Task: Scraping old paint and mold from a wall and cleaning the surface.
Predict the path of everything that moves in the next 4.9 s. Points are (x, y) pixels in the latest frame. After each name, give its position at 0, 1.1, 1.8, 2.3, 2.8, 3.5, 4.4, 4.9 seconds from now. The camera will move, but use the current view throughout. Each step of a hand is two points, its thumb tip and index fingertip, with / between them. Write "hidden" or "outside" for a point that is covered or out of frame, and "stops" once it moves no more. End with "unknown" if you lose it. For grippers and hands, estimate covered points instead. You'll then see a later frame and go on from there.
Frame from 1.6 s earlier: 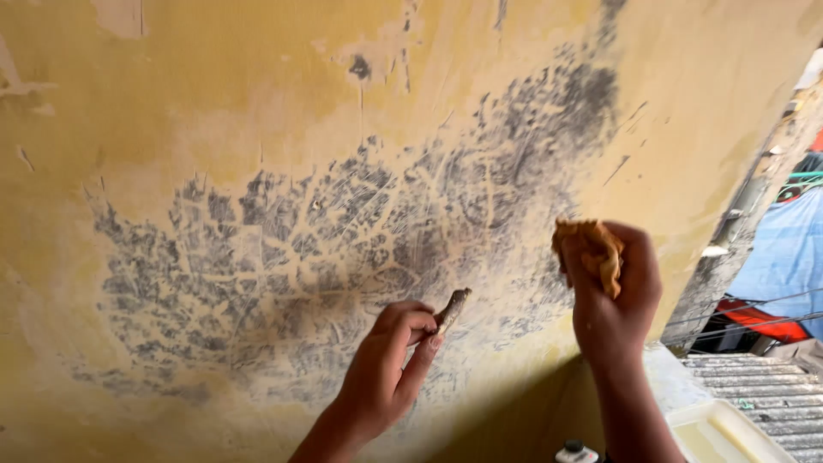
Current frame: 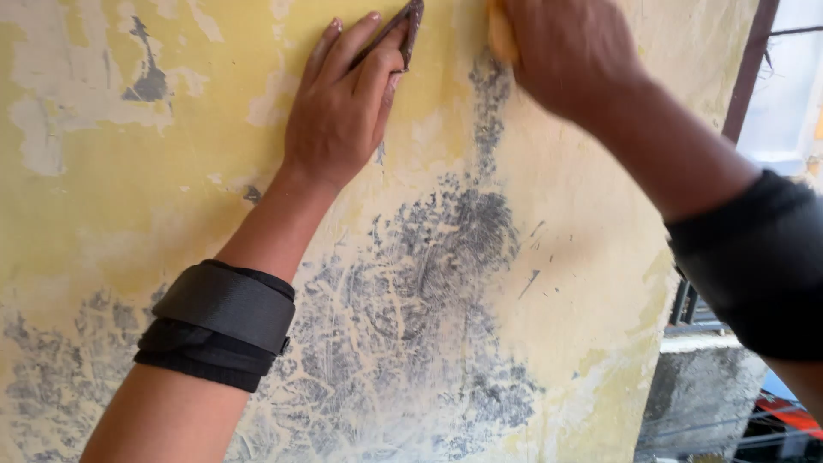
crumpled orange cloth: (500, 32) (562, 298) (522, 200) (581, 67) (506, 150) (482, 166) (576, 322) outside
folded dark brown sandpaper: (404, 28) (416, 58) (429, 109) (433, 121) (426, 127) (414, 115) (417, 120) (427, 127)
left hand: (397, 70)/(392, 63) (401, 73)/(404, 65) (422, 145)/(420, 135) (424, 160)/(425, 145) (423, 164)/(418, 152) (411, 153)/(405, 147) (417, 159)/(409, 146) unknown
right hand: (523, 50)/(514, 34) (573, 278)/(541, 253) (543, 201)/(525, 168) (599, 72)/(592, 47) (522, 119)/(507, 101) (494, 133)/(468, 115) (577, 304)/(558, 290) outside

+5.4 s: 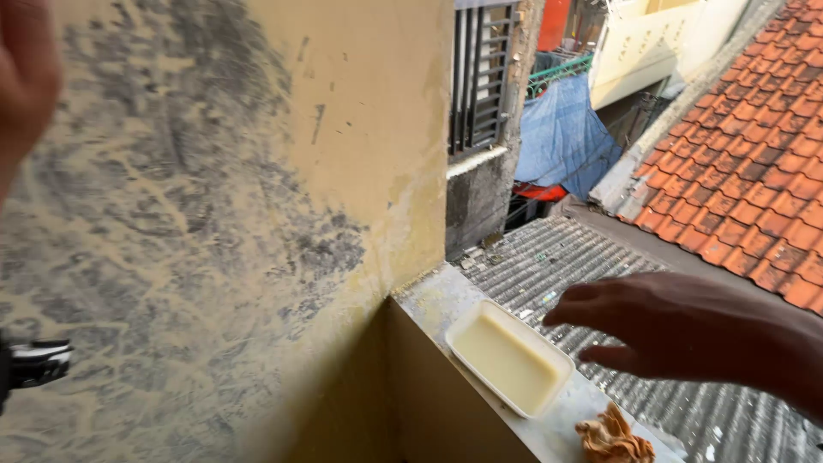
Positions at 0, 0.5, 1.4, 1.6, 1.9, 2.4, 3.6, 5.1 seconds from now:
folded dark brown sandpaper: outside outside (203, 4) (189, 6) (198, 7) outside outside outside
right hand: (586, 363)/(545, 321) (270, 45)/outside (252, 68)/(237, 43) (244, 76)/(211, 34) (253, 111)/(199, 25) outside outside outside

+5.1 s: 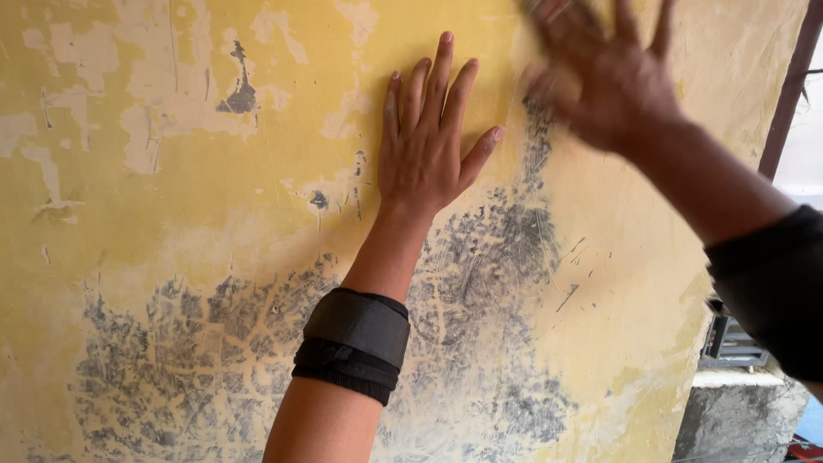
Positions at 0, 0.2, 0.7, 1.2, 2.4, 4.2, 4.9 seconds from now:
folded dark brown sandpaper: (556, 15) (555, 18) (540, 47) outside outside hidden (552, 15)
left hand: (500, 130)/(473, 63) (499, 130)/(470, 59) (493, 120)/(464, 56) (496, 124)/(464, 60) (492, 122)/(465, 72) (482, 112)/(459, 71) (484, 122)/(465, 84)
right hand: (534, 83)/(542, 11) (543, 74)/(543, 19) (543, 96)/(539, 39) (556, 67)/(547, 6) (542, 40)/outside (636, 91)/(651, 91) (567, 47)/(581, 39)

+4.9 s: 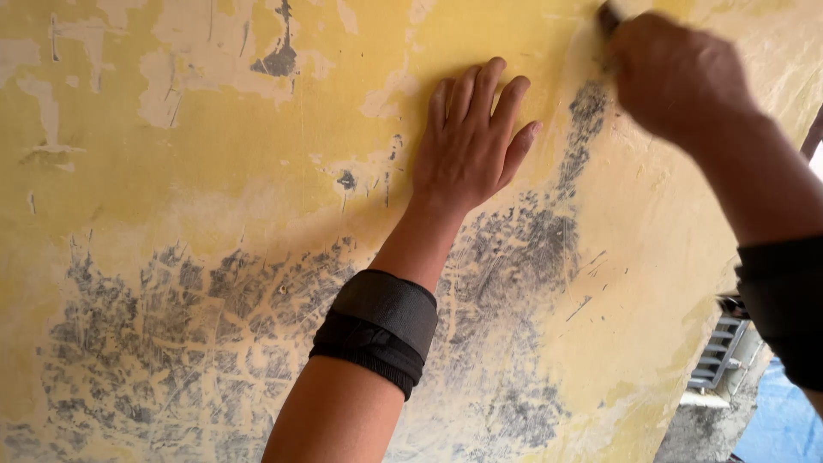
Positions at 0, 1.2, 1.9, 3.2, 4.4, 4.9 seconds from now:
folded dark brown sandpaper: (610, 21) (643, 17) (598, 48) (593, 66) stops
right hand: (620, 56)/(634, 51) (638, 42)/(653, 59) (623, 60)/(640, 76) (592, 87)/(595, 108) (585, 86)/(592, 101) (584, 89)/(592, 100)

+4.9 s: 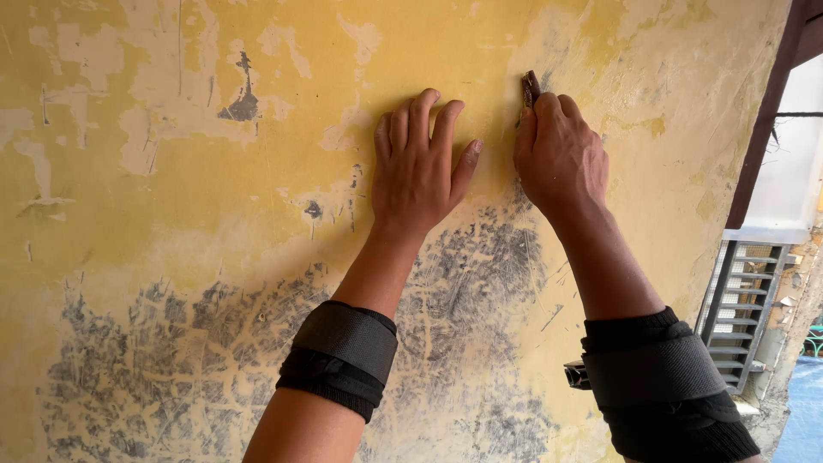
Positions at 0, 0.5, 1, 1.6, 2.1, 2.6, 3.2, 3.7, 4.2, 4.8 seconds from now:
folded dark brown sandpaper: (531, 89) (531, 85) (531, 86) (536, 62) (539, 42) (543, 57) (540, 40) (524, 55) (536, 93) (547, 56)
right hand: (527, 111)/(537, 120) (529, 107)/(539, 120) (528, 107)/(540, 121) (552, 17)/(557, 40) (546, 66)/(557, 82) (547, 80)/(561, 103) (553, 69)/(567, 70) (544, 75)/(557, 82) (543, 103)/(556, 128) (544, 78)/(552, 103)

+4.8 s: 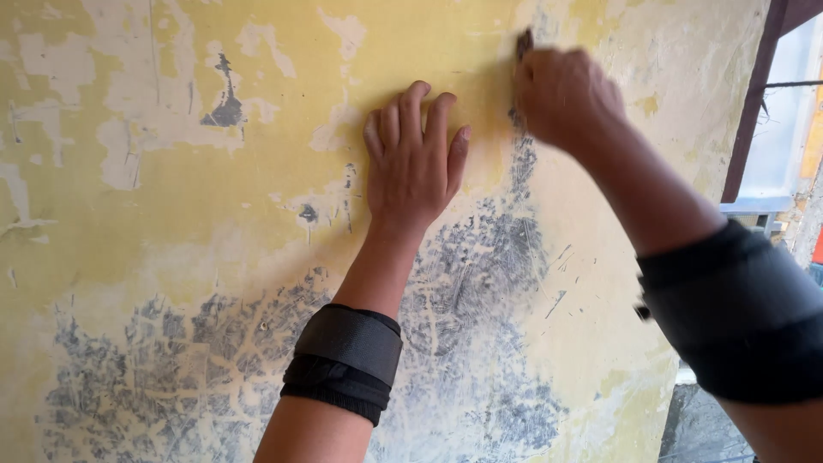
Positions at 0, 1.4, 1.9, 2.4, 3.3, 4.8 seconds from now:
folded dark brown sandpaper: (525, 45) outside (528, 54) (542, 93) (564, 0) (552, 46)
right hand: (523, 66)/(533, 91) (552, 20)/(560, 49) (540, 71)/(553, 103) (549, 111)/(561, 134) (563, 20)/(565, 41) (555, 75)/(557, 102)

